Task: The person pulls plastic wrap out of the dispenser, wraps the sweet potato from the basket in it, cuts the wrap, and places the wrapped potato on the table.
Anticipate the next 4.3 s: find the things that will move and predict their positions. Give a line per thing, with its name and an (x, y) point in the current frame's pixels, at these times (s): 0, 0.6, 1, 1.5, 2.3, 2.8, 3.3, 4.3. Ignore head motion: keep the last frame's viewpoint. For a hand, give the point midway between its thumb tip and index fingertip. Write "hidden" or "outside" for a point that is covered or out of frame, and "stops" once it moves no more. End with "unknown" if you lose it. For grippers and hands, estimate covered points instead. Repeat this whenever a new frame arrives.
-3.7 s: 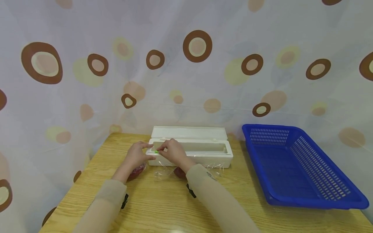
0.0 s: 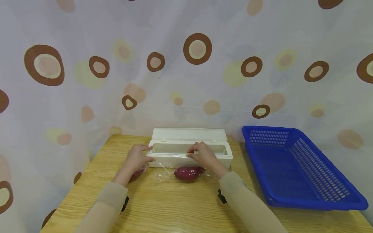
green slide cutter: (189, 155) (204, 155) (210, 155) (215, 155) (225, 156) (228, 157) (232, 158) (232, 158)
right hand: (194, 153) (207, 153) (214, 154) (218, 154) (228, 155) (232, 155) (235, 155) (230, 157)

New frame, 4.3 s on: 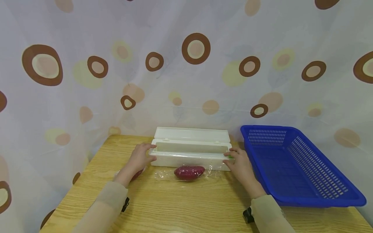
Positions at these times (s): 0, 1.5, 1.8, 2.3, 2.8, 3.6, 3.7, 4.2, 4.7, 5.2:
purple sweet potato: (189, 172) (189, 172) (189, 172) (189, 172) (189, 172) (189, 172) (189, 172) (190, 174) (190, 176) (191, 181)
clear plastic wrap sheet: (189, 170) (189, 171) (189, 174) (190, 174) (190, 169) (189, 172) (189, 172) (190, 174) (190, 176) (189, 181)
left hand: (165, 150) (162, 166) (161, 170) (159, 168) (186, 160) (192, 167) (192, 167) (192, 170) (192, 173) (187, 175)
right hand: (229, 156) (230, 162) (232, 168) (235, 165) (209, 158) (202, 166) (201, 166) (202, 172) (204, 175) (204, 178)

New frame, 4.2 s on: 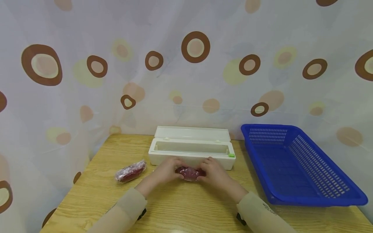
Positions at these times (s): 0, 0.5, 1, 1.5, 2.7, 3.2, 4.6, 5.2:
purple sweet potato: (190, 173) (191, 175) (192, 180) stops
clear plastic wrap sheet: (190, 173) (191, 175) (190, 180) (184, 180) (189, 179) (191, 179) stops
left hand: (193, 170) (192, 172) (187, 174) (173, 178) (185, 169) (190, 170) (196, 175) (195, 177)
right hand: (202, 171) (205, 174) (204, 177) (204, 177) (204, 177) (204, 177) (205, 177) (210, 176)

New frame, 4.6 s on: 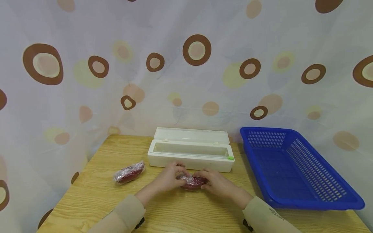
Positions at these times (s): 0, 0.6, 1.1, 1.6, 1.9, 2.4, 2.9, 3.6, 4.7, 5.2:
right hand: (204, 179) (209, 178) (221, 179) (226, 178) (224, 176) (217, 172) (207, 172) (202, 174) (199, 176) (204, 176)

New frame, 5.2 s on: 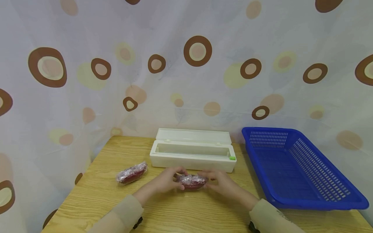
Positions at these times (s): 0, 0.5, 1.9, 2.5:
purple sweet potato: (192, 181) (192, 182) (192, 184) (184, 183)
clear plastic wrap sheet: (192, 181) (192, 181) (192, 184) (184, 182)

